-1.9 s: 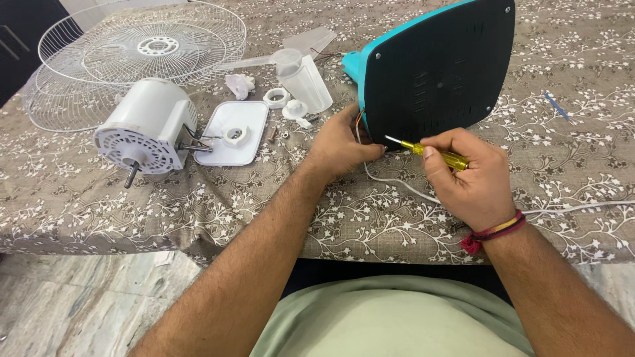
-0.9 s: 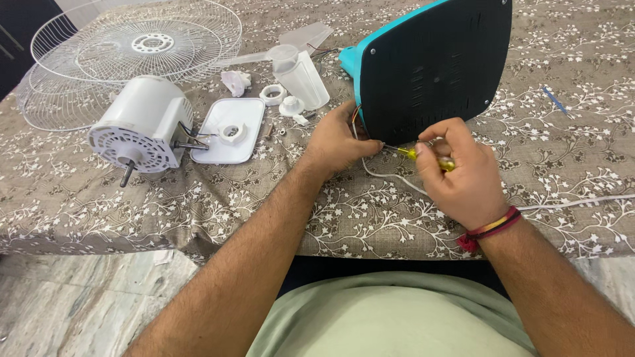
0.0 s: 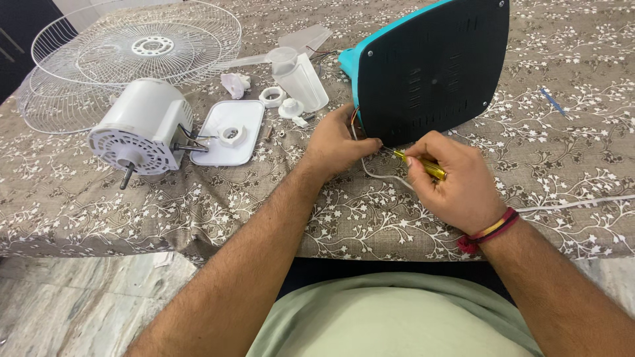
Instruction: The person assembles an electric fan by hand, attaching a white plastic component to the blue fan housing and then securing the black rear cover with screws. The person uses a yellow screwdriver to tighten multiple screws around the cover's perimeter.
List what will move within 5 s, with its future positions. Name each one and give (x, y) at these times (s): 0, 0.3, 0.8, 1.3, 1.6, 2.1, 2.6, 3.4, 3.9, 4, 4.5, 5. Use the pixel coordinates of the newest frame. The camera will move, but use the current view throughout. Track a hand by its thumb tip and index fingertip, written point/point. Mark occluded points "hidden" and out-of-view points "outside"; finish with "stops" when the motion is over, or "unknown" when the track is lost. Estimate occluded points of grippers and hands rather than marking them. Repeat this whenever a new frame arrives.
blue fan base with black cover: (430, 73) (431, 75) (430, 74) (426, 69) (428, 72) (428, 73) (427, 74) (403, 78) stops
yellow screwdriver: (415, 162) (418, 162) (416, 163) (420, 156) (418, 159) (419, 161) (415, 161) (399, 165) (394, 168) (396, 164) (397, 163) (391, 171)
left hand: (376, 147)/(369, 112) (374, 146)/(367, 112) (377, 145)/(368, 111) (379, 142)/(367, 109) (377, 144)/(367, 110) (378, 145)/(366, 112) (377, 143)/(369, 103) (357, 150)/(346, 111) (356, 151)/(343, 118) stops
right hand: (412, 162)/(412, 157) (408, 154)/(409, 157) (408, 164)/(407, 158) (407, 158)/(413, 154) (400, 166)/(404, 162) (410, 160)/(409, 153) (394, 166)/(399, 158) (388, 162)/(393, 163) (388, 172)/(389, 165) (389, 167)/(389, 160) (392, 159)/(398, 156) (386, 175)/(384, 167)

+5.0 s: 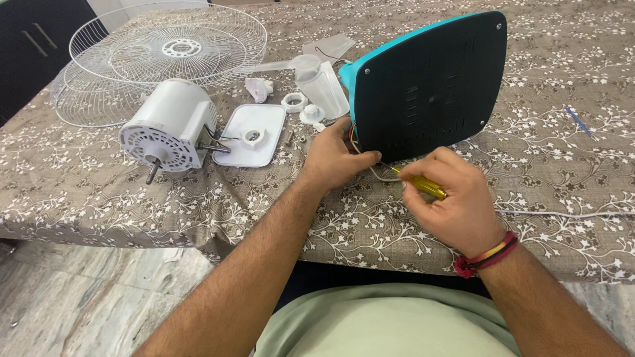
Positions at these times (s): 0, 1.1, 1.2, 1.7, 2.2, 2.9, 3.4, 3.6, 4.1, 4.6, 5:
yellow screwdriver: (414, 180) (417, 179) (417, 180) (420, 180) (439, 164) (491, 147) (505, 157) stops
small metal screw: hidden hidden hidden hidden hidden (378, 162) (378, 163) (378, 163) (378, 163) (380, 165) (386, 151)
left hand: (376, 159)/(365, 128) (380, 160)/(365, 124) (379, 160)/(363, 126) (378, 161)/(365, 127) (378, 161)/(363, 126) (377, 155)/(365, 122) (378, 151)/(368, 128) (378, 148)/(370, 125) (376, 150)/(368, 132) (378, 149)/(371, 130) (374, 142)/(353, 115)
right hand: (406, 184)/(405, 176) (407, 179)/(414, 174) (406, 184)/(408, 179) (413, 174)/(417, 172) (437, 169)/(437, 163) (470, 146)/(469, 137) (378, 165)/(384, 161) (377, 166)/(379, 161) (380, 170)/(384, 163) (381, 170)/(384, 163) (391, 153)/(391, 149)

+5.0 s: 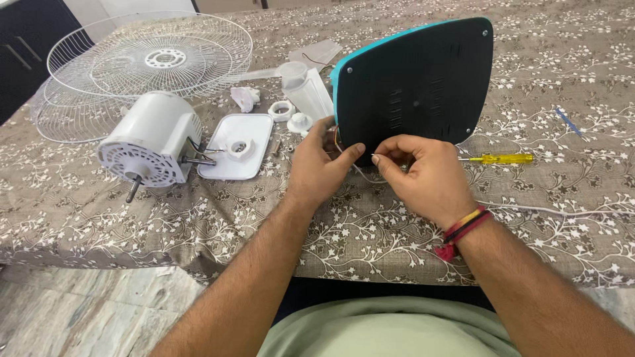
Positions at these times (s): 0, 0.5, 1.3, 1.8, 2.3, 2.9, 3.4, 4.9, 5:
blue fan base with black cover: (412, 93) (412, 92) (412, 92) (412, 92) (412, 92) (412, 92) (412, 92) (403, 102) (401, 101)
left hand: (361, 149)/(340, 121) (373, 164)/(374, 153) (345, 175)/(351, 169) (344, 178)/(346, 169) (346, 178)/(347, 172) (350, 179)/(354, 171) (363, 184)/(364, 174) (366, 155)/(338, 136) (365, 152)/(343, 137)
right hand: (378, 160)/(378, 155) (374, 162)/(365, 161) (369, 168)/(357, 159) (349, 209)/(347, 203) (351, 204)/(350, 199) (360, 180)/(360, 178) (366, 176)/(372, 174) (426, 158)/(422, 146) (429, 153)/(430, 141)

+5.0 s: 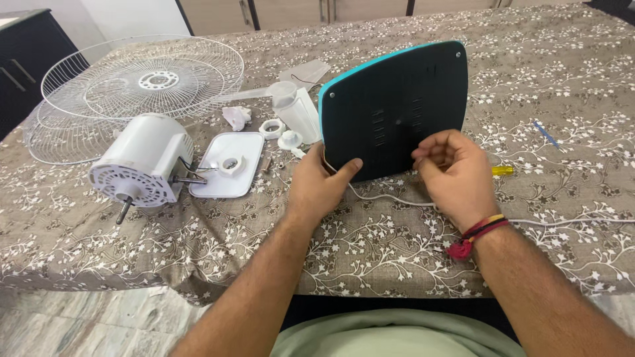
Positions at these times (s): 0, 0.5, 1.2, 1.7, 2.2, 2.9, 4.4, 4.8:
blue fan base with black cover: (393, 111) (363, 113) (354, 113) (360, 114) (403, 110) (394, 112) (396, 104) (414, 96)
yellow screwdriver: (497, 171) (497, 171) (474, 155) (451, 169) (492, 147) (492, 145) (524, 139) (492, 135)
left hand: (360, 161)/(338, 147) (305, 132)/(294, 121) (328, 154)/(268, 111) (331, 153)/(283, 123) (335, 171)/(328, 124) (313, 140)/(321, 139) (358, 156)/(330, 133) (383, 180)/(364, 152)
right hand: (422, 160)/(422, 149) (432, 164)/(439, 144) (470, 166)/(472, 163) (417, 184)/(427, 183) (450, 158)/(476, 136) (450, 151)/(447, 135) (477, 136)/(481, 111) (453, 133)/(465, 103)

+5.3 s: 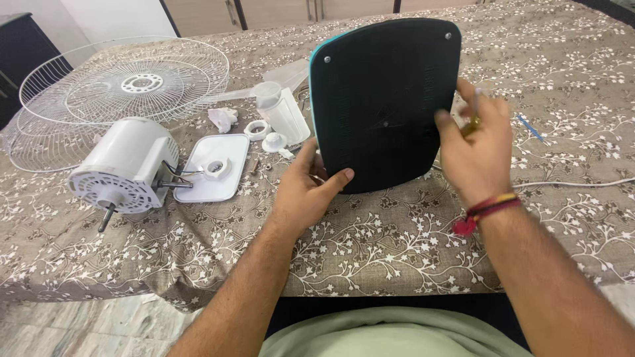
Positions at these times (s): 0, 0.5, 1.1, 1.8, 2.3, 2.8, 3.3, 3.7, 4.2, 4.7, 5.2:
blue fan base with black cover: (383, 105) (366, 103) (368, 106) (375, 109) stops
yellow screwdriver: (470, 126) (415, 173) (394, 194) (403, 206) (397, 214) (393, 211) (392, 213) (392, 212) (381, 206) (383, 203) (399, 195)
right hand: (448, 125)/(457, 81) (408, 187)/(392, 166) (393, 201)/(382, 190) (399, 212)/(392, 198) (397, 212)/(395, 210) (391, 210)/(387, 212) (389, 210)/(386, 209) (388, 207)/(387, 209) (384, 201)/(381, 208) (373, 203)/(378, 198) (387, 188)/(382, 194)

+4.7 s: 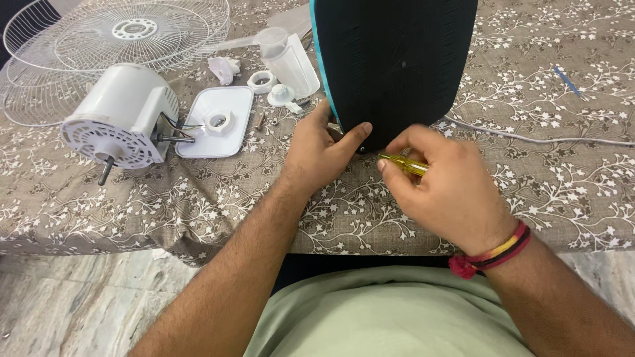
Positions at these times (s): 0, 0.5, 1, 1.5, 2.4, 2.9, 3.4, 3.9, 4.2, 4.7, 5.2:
yellow screwdriver: (400, 162) (418, 153) (406, 158) (402, 158) (408, 152) (396, 169) (414, 174) (416, 171) (413, 171) (401, 163) (405, 168)
right hand: (389, 162)/(395, 157) (406, 145)/(400, 152) (400, 153)/(413, 149) (405, 147)/(405, 149) (410, 137)/(395, 146) (391, 176)/(384, 173) (407, 172)/(417, 172) (412, 169)/(420, 170) (406, 168)/(415, 169) (412, 157)/(414, 158) (393, 161)/(393, 162)

